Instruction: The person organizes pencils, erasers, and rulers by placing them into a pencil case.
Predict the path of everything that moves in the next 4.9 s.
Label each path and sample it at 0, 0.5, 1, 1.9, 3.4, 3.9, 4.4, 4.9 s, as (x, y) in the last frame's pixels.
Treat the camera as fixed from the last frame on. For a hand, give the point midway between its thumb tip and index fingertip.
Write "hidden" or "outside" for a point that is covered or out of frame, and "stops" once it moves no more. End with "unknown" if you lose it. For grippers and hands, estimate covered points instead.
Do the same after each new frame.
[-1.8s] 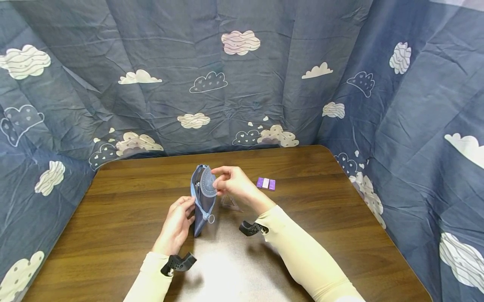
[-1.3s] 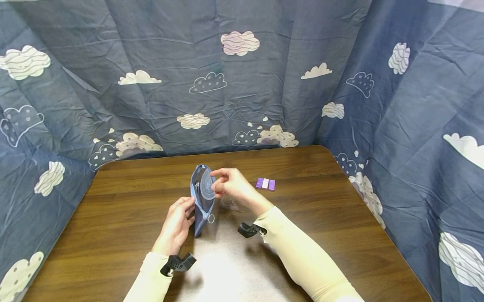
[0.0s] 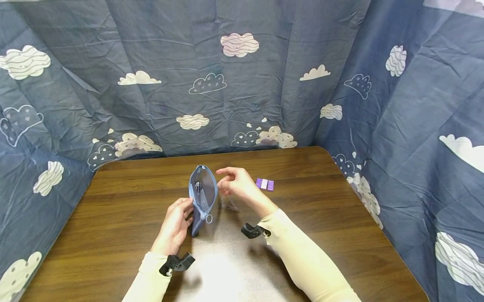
right hand: (226, 179) (233, 178) (238, 180) (238, 193) (235, 200) (235, 202) (237, 201) (241, 200)

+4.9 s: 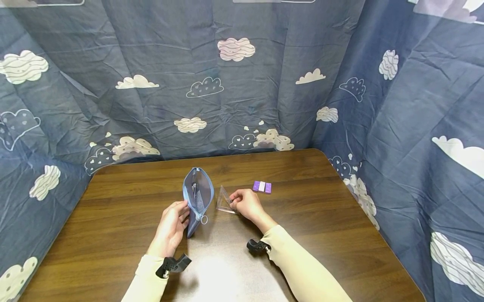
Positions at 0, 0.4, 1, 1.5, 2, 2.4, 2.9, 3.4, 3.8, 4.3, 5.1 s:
clear triangular ruler: (224, 202) (226, 202) (228, 203) (230, 201) (232, 197) (234, 194) (234, 189) (232, 184) (228, 181) (225, 179) (216, 178)
right hand: (239, 202) (241, 202) (241, 200) (242, 197) (244, 192) (245, 191) (246, 188) (244, 184) (241, 181) (237, 179) (228, 178)

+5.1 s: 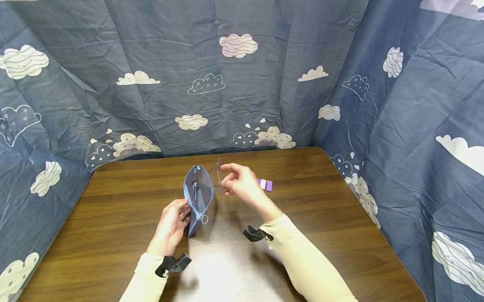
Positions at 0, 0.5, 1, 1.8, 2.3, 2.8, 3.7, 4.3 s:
clear triangular ruler: (217, 176) (212, 177) (208, 180) (206, 186) (205, 188) (204, 190) hidden hidden
right hand: (230, 176) (226, 176) (223, 178) (220, 180) (219, 182) (218, 182) (230, 177) (254, 172)

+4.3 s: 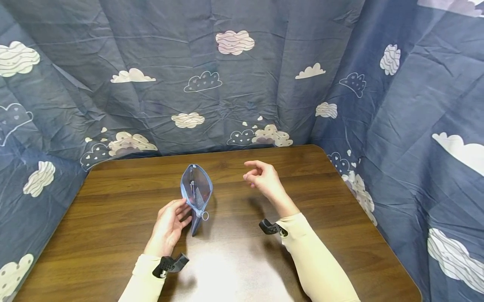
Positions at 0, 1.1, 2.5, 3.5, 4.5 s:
right hand: (252, 171) (278, 175) (274, 184) stops

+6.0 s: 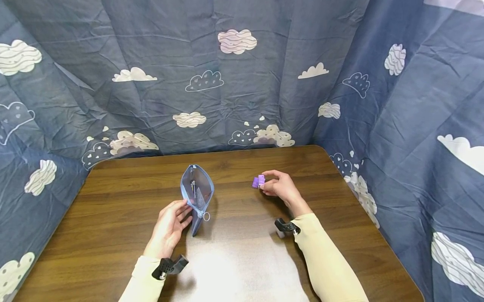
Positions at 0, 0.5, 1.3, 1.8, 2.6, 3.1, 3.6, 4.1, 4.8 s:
purple and white eraser: (262, 180) (255, 182) (249, 180) (246, 180) (238, 180) (232, 182) (225, 183) (218, 184) (209, 184)
right hand: (268, 181) (263, 182) (257, 180) (255, 179) (246, 180) (240, 181) (234, 182) (227, 184) (219, 183)

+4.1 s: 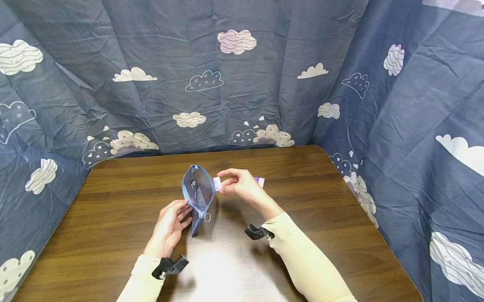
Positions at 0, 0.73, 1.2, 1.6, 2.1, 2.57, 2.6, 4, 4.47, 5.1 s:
purple and white eraser: (218, 184) (209, 184) (205, 184) (203, 186) (203, 188) (198, 199) stops
right hand: (227, 183) (218, 182) (215, 182) (213, 184) (212, 187) (213, 186) (213, 186) (254, 172) (267, 175) (268, 180)

